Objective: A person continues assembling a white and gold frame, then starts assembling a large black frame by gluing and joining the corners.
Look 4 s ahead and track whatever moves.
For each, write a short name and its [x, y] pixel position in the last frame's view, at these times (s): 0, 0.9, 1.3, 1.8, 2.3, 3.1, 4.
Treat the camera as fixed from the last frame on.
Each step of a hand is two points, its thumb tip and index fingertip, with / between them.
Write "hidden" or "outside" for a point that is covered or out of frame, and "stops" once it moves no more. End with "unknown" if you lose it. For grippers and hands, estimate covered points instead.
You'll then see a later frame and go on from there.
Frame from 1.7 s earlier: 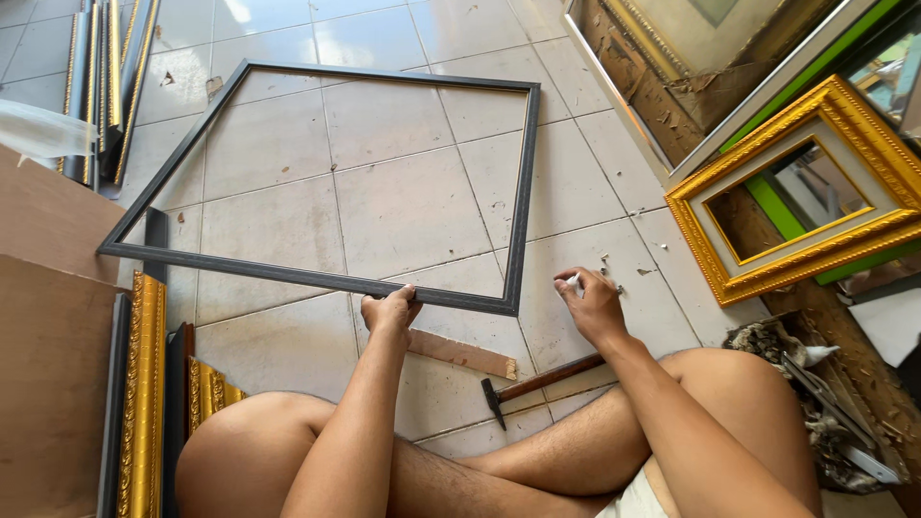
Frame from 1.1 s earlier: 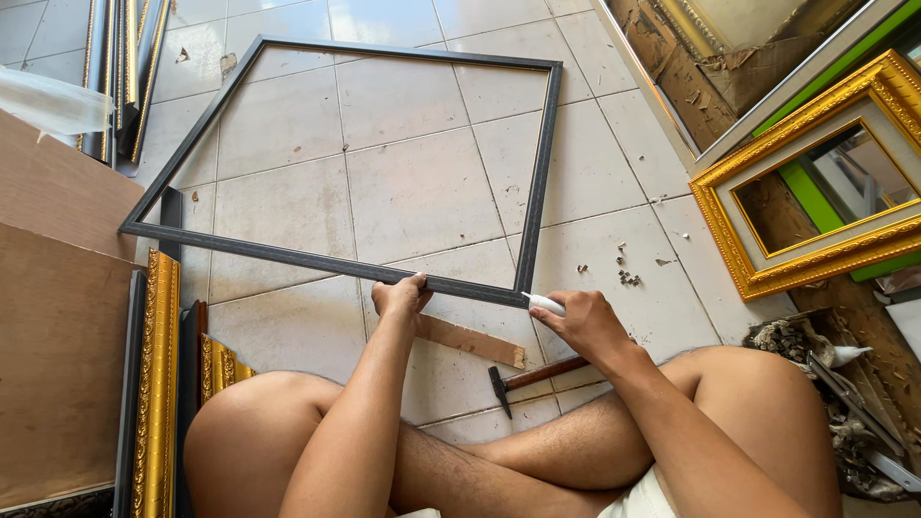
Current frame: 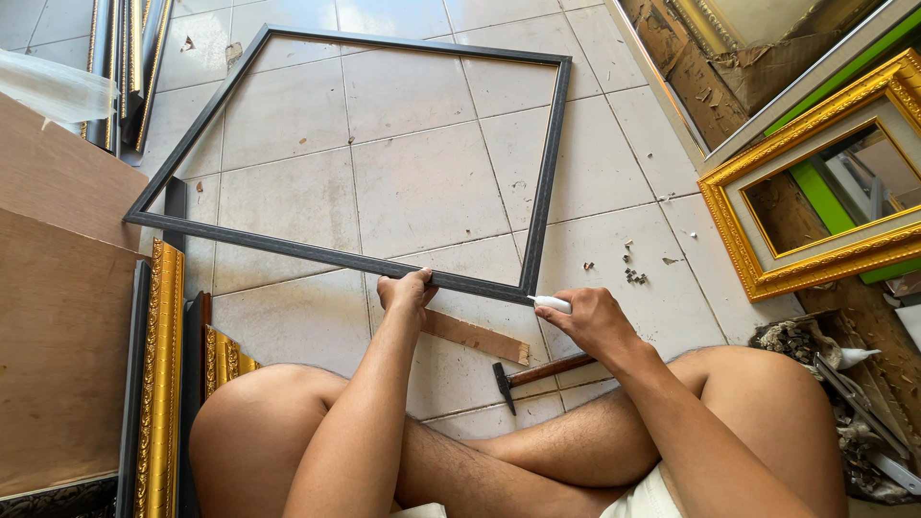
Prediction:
large black picture frame: [374, 151] [373, 151] [375, 151] [376, 145] [375, 148] [393, 135] [403, 141]
small white glue bottle: [554, 304] [554, 304] [553, 302] [581, 272] stops
flat wooden strip: [473, 337] [473, 337] [473, 337] [473, 337] [473, 337] [489, 323] [503, 313]
left hand: [429, 268]/[401, 273] [430, 268]/[402, 273] [431, 269]/[403, 275] [424, 259]/[399, 266] [430, 263]/[371, 264] [463, 310]/[470, 291] [495, 321]/[503, 295]
right hand: [543, 309]/[549, 313] [545, 309]/[551, 314] [543, 306]/[552, 311] [572, 280]/[576, 264] [528, 339]/[537, 322] [526, 319]/[524, 299] [600, 285]/[597, 282]

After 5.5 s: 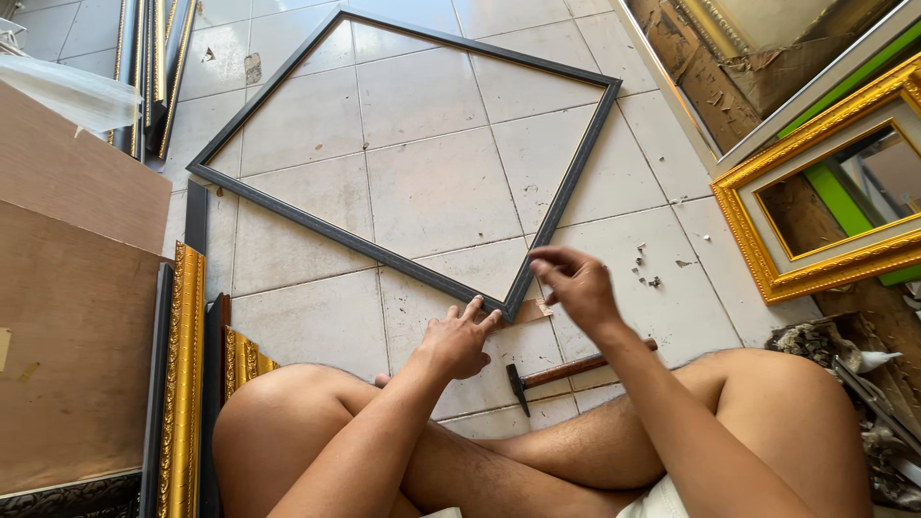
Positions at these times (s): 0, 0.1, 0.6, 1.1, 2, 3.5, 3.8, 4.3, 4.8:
small wooden-handled hammer: [571, 368] [571, 368] [571, 368] [571, 368] [574, 332] [564, 324] [565, 324] [564, 327] [603, 358]
left hand: [488, 360]/[496, 315] [488, 359]/[497, 314] [490, 365]/[499, 316] [487, 362]/[503, 320] [489, 359]/[510, 320] [493, 366]/[508, 322] [495, 367]/[509, 322] [494, 366]/[508, 323] [502, 341]/[508, 318]
right hand: [540, 266]/[532, 253] [520, 282]/[513, 272] [510, 301]/[500, 298] [512, 305]/[501, 274] [540, 330]/[539, 320] [530, 303]/[526, 287] [528, 305]/[522, 288] [526, 312]/[523, 293] [595, 312]/[591, 310]

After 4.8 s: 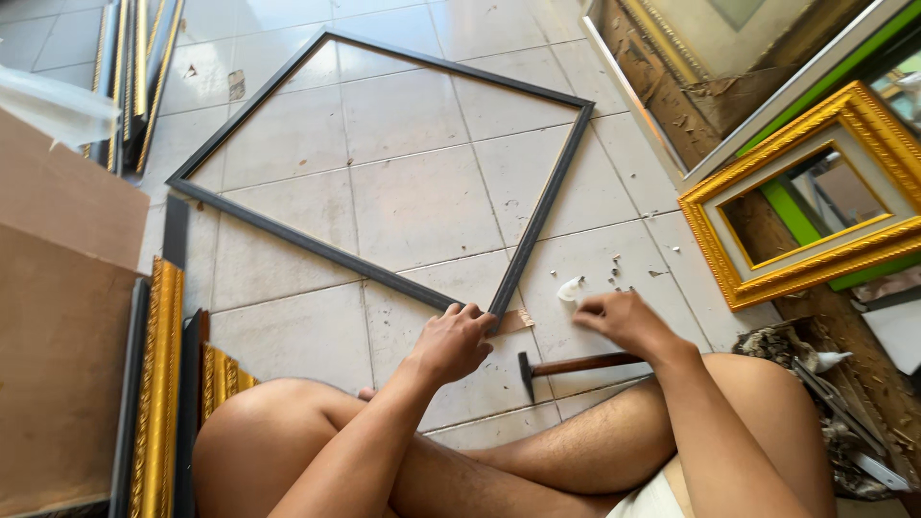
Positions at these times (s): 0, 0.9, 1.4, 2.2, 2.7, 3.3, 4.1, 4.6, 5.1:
small wooden-handled hammer: [583, 363] [583, 363] [583, 363] [583, 363] [583, 363] [583, 363] [548, 330] [539, 315] [547, 337]
left hand: [487, 348]/[492, 326] [478, 367]/[489, 321] [476, 368]/[498, 328] [476, 371]/[497, 329] [464, 364]/[469, 316] stops
right hand: [576, 318]/[572, 317] [577, 244]/[580, 237] [500, 299]/[500, 291] [497, 314]/[482, 307] [497, 320]/[489, 284] [505, 316]/[505, 285] [511, 316]/[504, 304] [513, 310]/[506, 294] [507, 320]/[502, 308]

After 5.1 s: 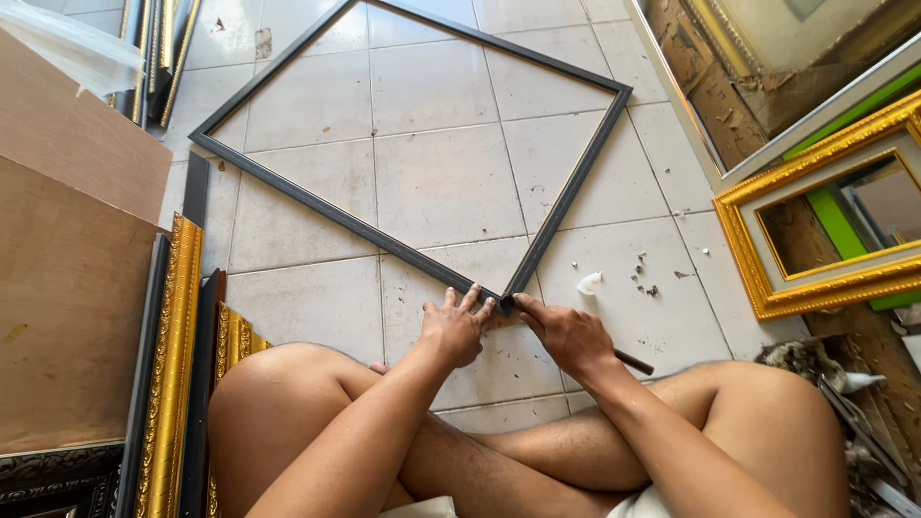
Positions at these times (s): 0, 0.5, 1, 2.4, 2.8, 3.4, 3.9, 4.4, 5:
large black picture frame: [420, 132] [425, 131] [424, 132] [426, 132] [429, 130] [427, 132] [410, 145] [427, 148] [425, 157]
small wooden-handled hammer: [567, 331] [566, 332] [591, 341] [588, 358] stops
left hand: [479, 348]/[491, 302] [478, 349]/[491, 303] [486, 350]/[499, 303] [491, 343]/[501, 311] [489, 341]/[503, 304] [489, 341]/[502, 294] [480, 322]/[475, 295] [392, 294]/[388, 283] [420, 297]/[444, 278]
right hand: [527, 309]/[522, 296] [525, 313]/[520, 298] [549, 343]/[544, 336] [647, 268]/[646, 271] [556, 263]/[570, 257] [535, 291]/[527, 284] [529, 320]/[527, 305] [527, 326]/[523, 312] [531, 313]/[529, 301]

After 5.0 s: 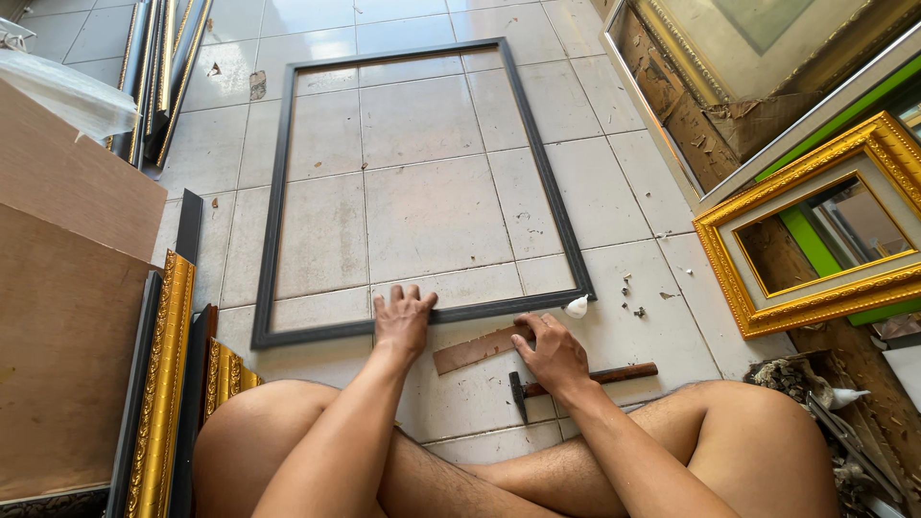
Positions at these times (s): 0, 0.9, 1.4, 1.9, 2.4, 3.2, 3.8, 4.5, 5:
large black picture frame: [410, 187] [395, 169] [417, 166] [435, 165] stops
small white glue bottle: [577, 307] [577, 307] [577, 307] [577, 307] [591, 340] [591, 300] [580, 297] stops
left hand: [409, 323]/[432, 304] [437, 333]/[466, 307] [454, 320]/[478, 316] [477, 337]/[490, 330] [492, 349]/[506, 332] [484, 344]/[494, 322] [480, 369]/[492, 324] [480, 377]/[490, 334] [479, 375]/[490, 335]
right hand: [518, 336]/[516, 324] [516, 342]/[514, 328] [519, 341]/[516, 330] [525, 335]/[523, 327] [584, 335]/[595, 327] [579, 307]/[595, 298] [523, 309]/[523, 305] [505, 322]/[492, 297] [507, 323]/[500, 295]

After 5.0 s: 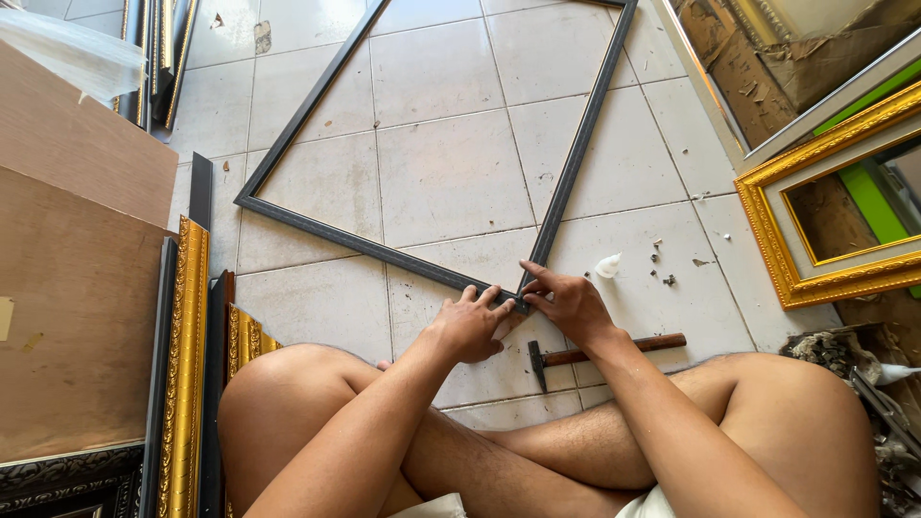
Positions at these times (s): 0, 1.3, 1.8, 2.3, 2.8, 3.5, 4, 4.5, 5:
small wooden-handled hammer: [597, 353] [584, 306] [587, 316] [588, 320] [591, 323] [595, 347] stops
left hand: [499, 347]/[511, 305] [511, 352]/[529, 310] [512, 350]/[529, 308] [511, 351]/[528, 310] [510, 350]/[528, 310] [501, 345]/[508, 296] stops
right hand: [529, 294]/[522, 264] [549, 292]/[543, 269] [542, 300]/[534, 275] [540, 303]/[531, 276] [546, 307]/[539, 289] [585, 296]/[580, 290] [580, 296]/[577, 290] [588, 286]/[580, 280] [586, 301]/[581, 296]

